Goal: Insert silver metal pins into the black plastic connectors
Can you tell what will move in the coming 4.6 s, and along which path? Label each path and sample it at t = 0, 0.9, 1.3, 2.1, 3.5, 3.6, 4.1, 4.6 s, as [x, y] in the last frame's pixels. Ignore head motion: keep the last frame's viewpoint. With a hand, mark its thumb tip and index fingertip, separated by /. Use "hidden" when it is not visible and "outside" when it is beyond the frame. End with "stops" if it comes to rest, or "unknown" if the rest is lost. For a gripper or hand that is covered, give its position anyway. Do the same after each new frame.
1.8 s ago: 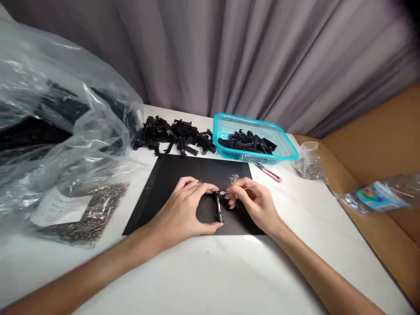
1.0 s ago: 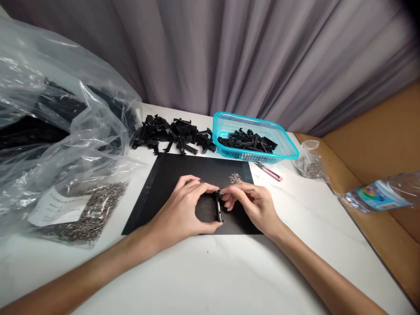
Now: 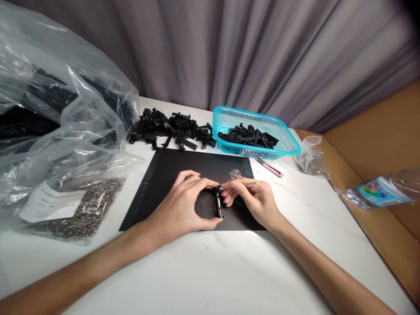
black plastic connector: [219, 202] [217, 202] [216, 201] [216, 182] [238, 137] stops
black plastic connector: [190, 144] [190, 144] [190, 144] [190, 144] [182, 144] [185, 142] [180, 160] [187, 159]
thin metal pick tool: [226, 189] [231, 181] [237, 183] hidden hidden hidden hidden hidden
left hand: [216, 217]/[218, 189] [214, 218]/[216, 187] [212, 216]/[215, 188] [210, 200]/[218, 167] [171, 154]/[172, 161] [173, 155]/[173, 157] [190, 160]/[194, 160] [191, 165]/[194, 151]
right hand: [233, 182]/[222, 189] [237, 179]/[229, 181] [235, 180]/[229, 182] [217, 191]/[216, 189] [191, 149]/[191, 148] [194, 149]/[195, 146] [213, 166]/[214, 152] [202, 190]/[198, 175]

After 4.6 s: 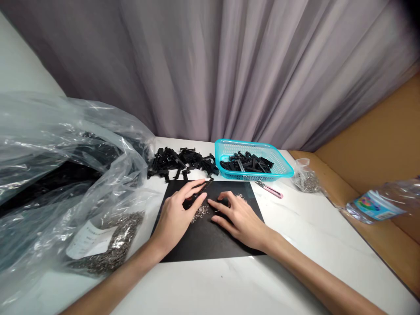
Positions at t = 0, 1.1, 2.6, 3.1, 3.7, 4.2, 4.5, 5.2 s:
black plastic connector: [202, 189] [217, 210] [220, 212] [220, 212] [222, 216] [221, 213] [221, 214] [223, 218]
left hand: [205, 193]/[206, 181] [224, 219]/[217, 203] [221, 222]/[224, 195] [218, 220]/[224, 197] [220, 222]/[226, 200] [219, 222]/[226, 196] [222, 223]/[227, 197] [221, 224]/[230, 202]
right hand: [215, 216]/[209, 201] [228, 210]/[224, 214] [229, 215]/[231, 217] [225, 222]/[225, 223] [228, 229]/[226, 233] [229, 226]/[227, 229] [228, 227]/[227, 227] [232, 229]/[227, 237]

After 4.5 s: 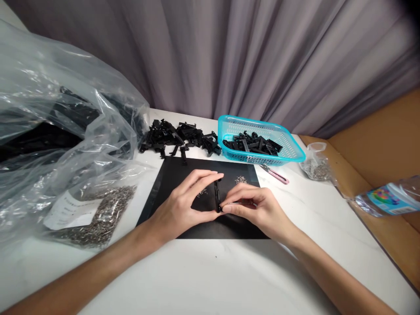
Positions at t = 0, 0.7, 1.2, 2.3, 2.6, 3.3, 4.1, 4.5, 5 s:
thin metal pick tool: hidden hidden hidden [223, 205] [223, 206] [221, 208] [251, 198] [251, 197] [252, 191]
left hand: [217, 205]/[225, 178] [216, 206]/[228, 183] [217, 207]/[230, 188] [218, 211]/[216, 182] [217, 211]/[215, 182] [215, 208]/[217, 182] stops
right hand: [223, 210]/[222, 210] [227, 212]/[221, 220] [218, 216]/[223, 215] [229, 202]/[223, 205] [226, 205]/[219, 207] [224, 210]/[213, 208] [249, 199]/[236, 192] [249, 203]/[234, 185] [250, 186]/[245, 190]

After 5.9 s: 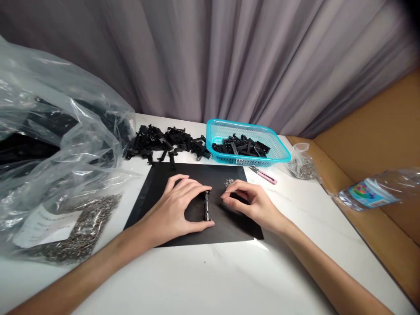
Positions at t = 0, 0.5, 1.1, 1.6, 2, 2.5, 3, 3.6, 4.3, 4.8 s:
black plastic connector: [206, 206] [210, 210] stops
thin metal pick tool: hidden hidden hidden [227, 199] [224, 211] [228, 199] [221, 204] [214, 207] [219, 207] [218, 219]
left hand: [213, 224]/[212, 191] [216, 230]/[215, 195] [216, 229]/[215, 195] [217, 230]/[216, 195] [217, 230]/[215, 195] [217, 229]/[216, 194] [218, 229]/[212, 196] [219, 228]/[212, 196] [218, 227]/[214, 198] [218, 224]/[212, 200]
right hand: [225, 199]/[224, 200] [219, 209]/[220, 202] [220, 207]/[216, 207] [223, 203]/[218, 202] [225, 210]/[216, 212] [224, 199]/[219, 194] [223, 198]/[211, 187] [222, 200]/[209, 189] [226, 202]/[219, 188] [220, 204]/[213, 197]

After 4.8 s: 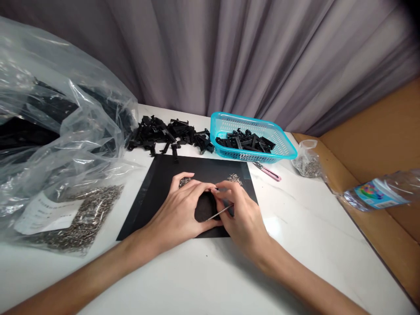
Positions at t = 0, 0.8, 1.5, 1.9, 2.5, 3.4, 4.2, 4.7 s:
black plastic connector: [214, 206] [216, 204] [216, 205] [216, 205] [217, 205] [217, 203] [205, 195] [205, 193]
thin metal pick tool: [220, 213] [226, 201] [223, 199] [223, 205] [218, 200] [231, 191] stops
left hand: [219, 218]/[215, 194] [222, 223]/[214, 193] [222, 221]/[216, 193] [223, 222]/[216, 194] [224, 219]/[218, 193] [225, 223]/[218, 186] [213, 196]/[214, 201] [215, 196]/[215, 198]
right hand: [223, 198]/[215, 191] [226, 192]/[226, 170] [229, 193]/[223, 172] [230, 196]/[225, 168] [228, 196]/[217, 173] [231, 192]/[232, 172] [222, 192]/[228, 175] [221, 191]/[219, 196]

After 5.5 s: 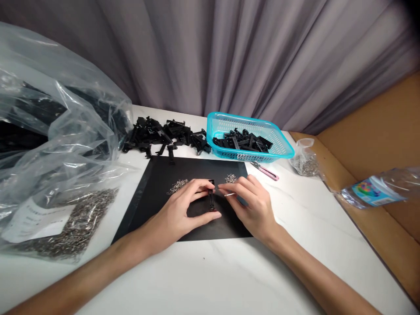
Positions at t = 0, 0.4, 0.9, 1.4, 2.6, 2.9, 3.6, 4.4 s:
black plastic connector: [212, 196] [212, 201] [213, 204] stops
thin metal pick tool: [229, 195] [225, 194] [222, 193] [219, 197] [223, 203] [225, 200] [228, 205] [224, 190]
left hand: [218, 215]/[215, 190] [220, 221]/[213, 179] [222, 224]/[215, 190] [223, 224]/[215, 193] [221, 223]/[214, 190] [222, 222]/[215, 189] [219, 220]/[212, 188] [217, 221]/[216, 191]
right hand: [227, 190]/[219, 190] [226, 190]/[217, 190] [222, 191]/[215, 192] [222, 191]/[219, 198] [221, 192]/[215, 192] [221, 191]/[216, 189] [227, 198]/[223, 201] [228, 192]/[218, 187]

